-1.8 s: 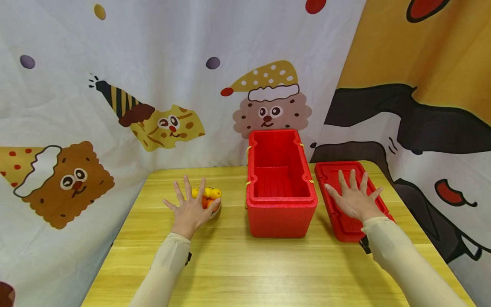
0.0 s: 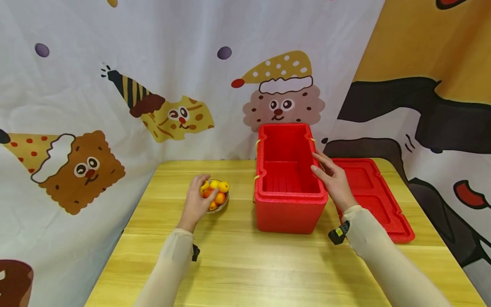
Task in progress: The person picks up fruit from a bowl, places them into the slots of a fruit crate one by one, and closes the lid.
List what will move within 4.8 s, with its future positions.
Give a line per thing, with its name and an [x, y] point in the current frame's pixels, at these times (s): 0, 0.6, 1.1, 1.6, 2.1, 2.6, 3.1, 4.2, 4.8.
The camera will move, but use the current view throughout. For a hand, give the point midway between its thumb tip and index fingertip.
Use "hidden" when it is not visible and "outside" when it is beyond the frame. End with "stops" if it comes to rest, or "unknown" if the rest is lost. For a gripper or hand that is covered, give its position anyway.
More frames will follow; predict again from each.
small yellow fruit: [224, 187] [224, 187] [224, 186] [224, 186] [223, 185] [233, 153] [262, 128] [287, 125] [297, 158]
left hand: [216, 183] [223, 185] [225, 187] [224, 187] [226, 185] [233, 154] [264, 128] [287, 124] [277, 122]

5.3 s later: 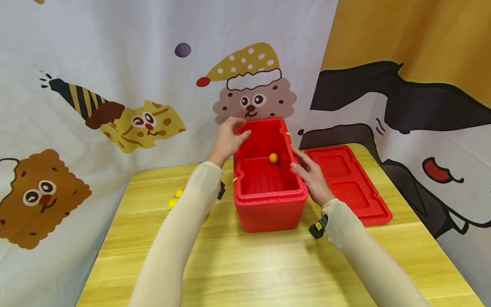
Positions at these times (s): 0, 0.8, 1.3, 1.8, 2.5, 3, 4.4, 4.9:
small yellow fruit: [180, 194] [180, 194] [180, 194] [180, 194] [181, 192] [182, 191] [196, 158] [214, 140]
left hand: [249, 127] [215, 158] [191, 177] [183, 187] [184, 190] [184, 188] [197, 154] [216, 136]

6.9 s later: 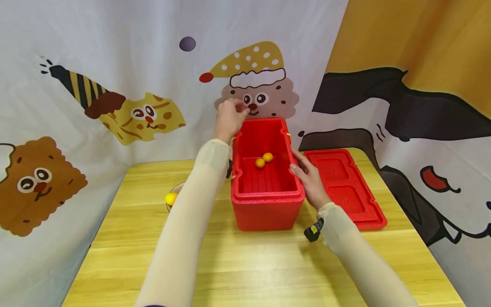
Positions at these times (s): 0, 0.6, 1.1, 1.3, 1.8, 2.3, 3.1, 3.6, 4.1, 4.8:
small yellow fruit: [171, 199] [171, 199] [171, 199] [171, 199] [171, 199] [171, 199] [171, 199] [173, 197] [174, 197] [167, 184]
left hand: [248, 106] [254, 113] [248, 117] [242, 122] [215, 143] [192, 169] [175, 192] [174, 196] [174, 197] [166, 183]

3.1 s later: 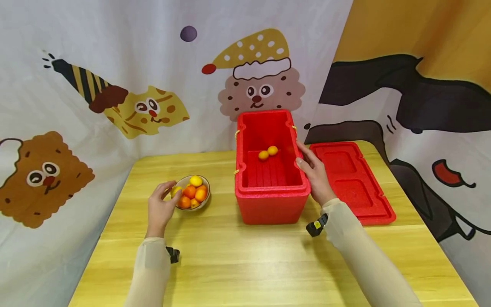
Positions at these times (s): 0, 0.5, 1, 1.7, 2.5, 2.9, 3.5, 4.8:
small yellow fruit: [176, 193] [177, 192] [177, 192] [171, 179] [187, 140] [201, 120] [227, 104] [260, 104]
left hand: [179, 187] [179, 191] [179, 191] [170, 177] [186, 138] [201, 118] [228, 101] [261, 101]

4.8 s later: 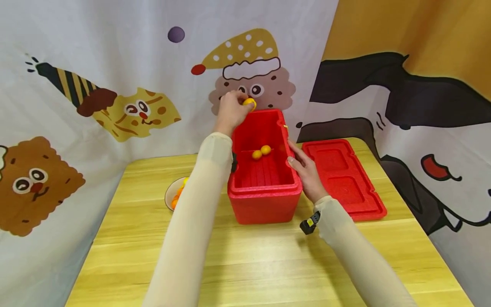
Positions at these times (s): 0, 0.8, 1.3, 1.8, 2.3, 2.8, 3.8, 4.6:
small yellow fruit: [249, 105] [249, 119] [271, 172] stops
left hand: [252, 101] [251, 101] [252, 100] [254, 101] [239, 110] [228, 128] [198, 167] [190, 182]

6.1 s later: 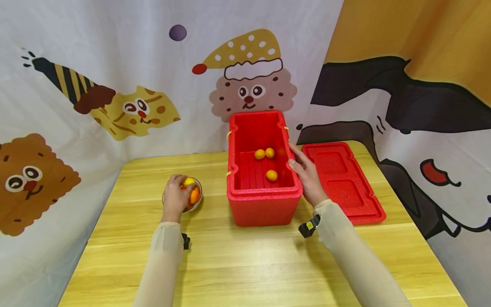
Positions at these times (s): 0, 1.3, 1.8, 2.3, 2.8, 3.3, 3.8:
small yellow fruit: [189, 182] [185, 179] [182, 172] [192, 149] [210, 124] [234, 113] [254, 115]
left hand: [191, 181] [186, 179] [185, 170] [195, 147] [212, 121] [238, 110] [258, 110]

